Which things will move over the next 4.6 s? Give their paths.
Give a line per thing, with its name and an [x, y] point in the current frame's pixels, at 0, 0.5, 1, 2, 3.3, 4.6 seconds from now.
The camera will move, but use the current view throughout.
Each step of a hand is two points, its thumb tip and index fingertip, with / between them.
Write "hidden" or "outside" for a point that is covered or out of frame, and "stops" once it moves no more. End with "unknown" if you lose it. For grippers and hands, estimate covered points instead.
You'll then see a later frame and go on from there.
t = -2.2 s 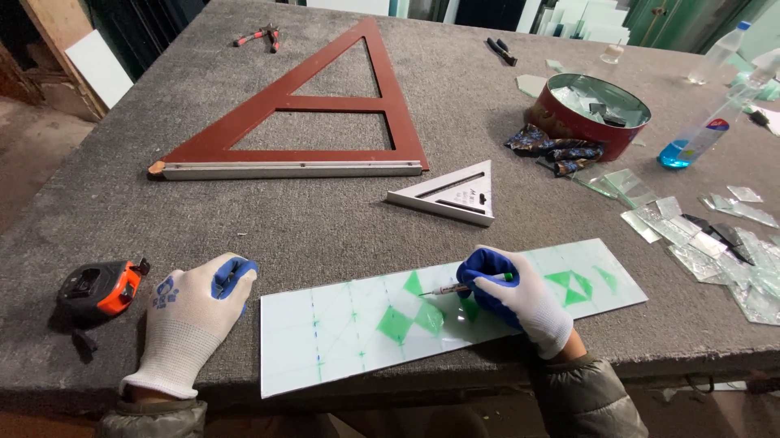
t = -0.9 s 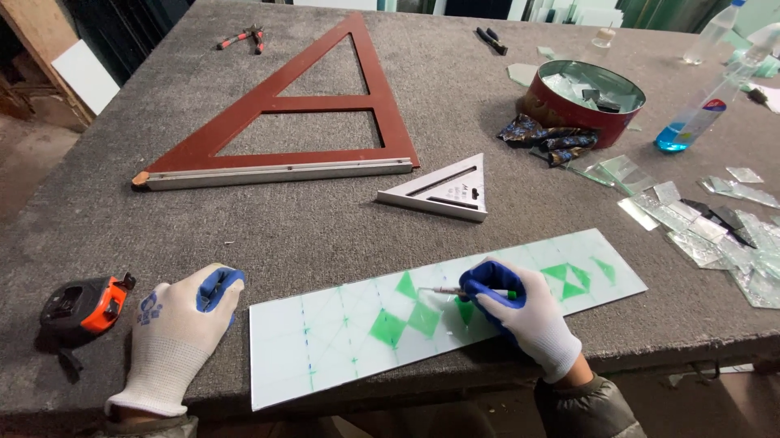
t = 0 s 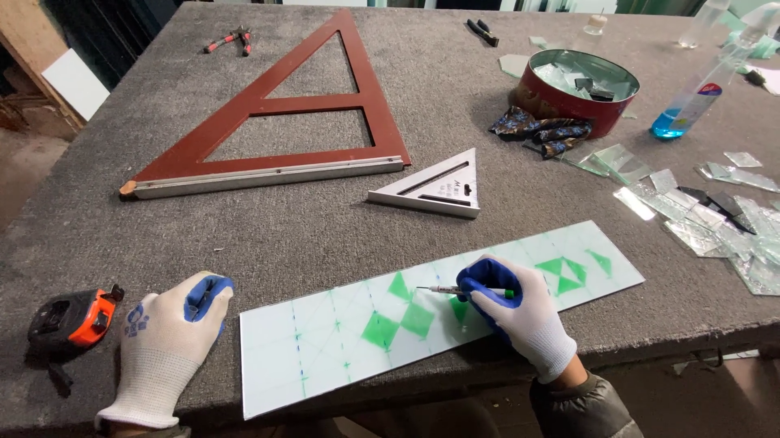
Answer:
green long-nib marker pen: [467, 291] [467, 290] [464, 294] [459, 289] [453, 291] [449, 284]
right hand: [471, 295]/[471, 271] [469, 292]/[468, 280] [468, 294]/[465, 275] [465, 296]/[461, 280] [457, 293]/[453, 288] [450, 289]/[449, 282]

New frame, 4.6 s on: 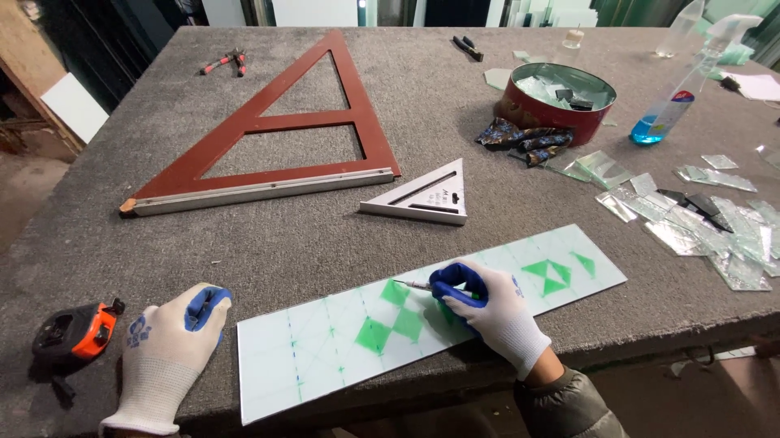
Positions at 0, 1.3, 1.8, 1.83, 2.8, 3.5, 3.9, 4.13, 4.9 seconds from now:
green long-nib marker pen: [439, 288] [455, 270] [454, 268] [455, 271] [461, 267] [449, 265] [451, 266] [446, 265] [459, 268]
left hand: [225, 304]/[220, 304] [228, 300]/[228, 295] [230, 299]/[227, 291] stops
right hand: [440, 293]/[439, 287] [452, 266]/[449, 264] [455, 268]/[453, 265] [456, 269]/[453, 266] [460, 262]/[458, 260] [446, 265]/[446, 254] [446, 266]/[447, 258] [445, 265]/[446, 259] [458, 263]/[458, 258]

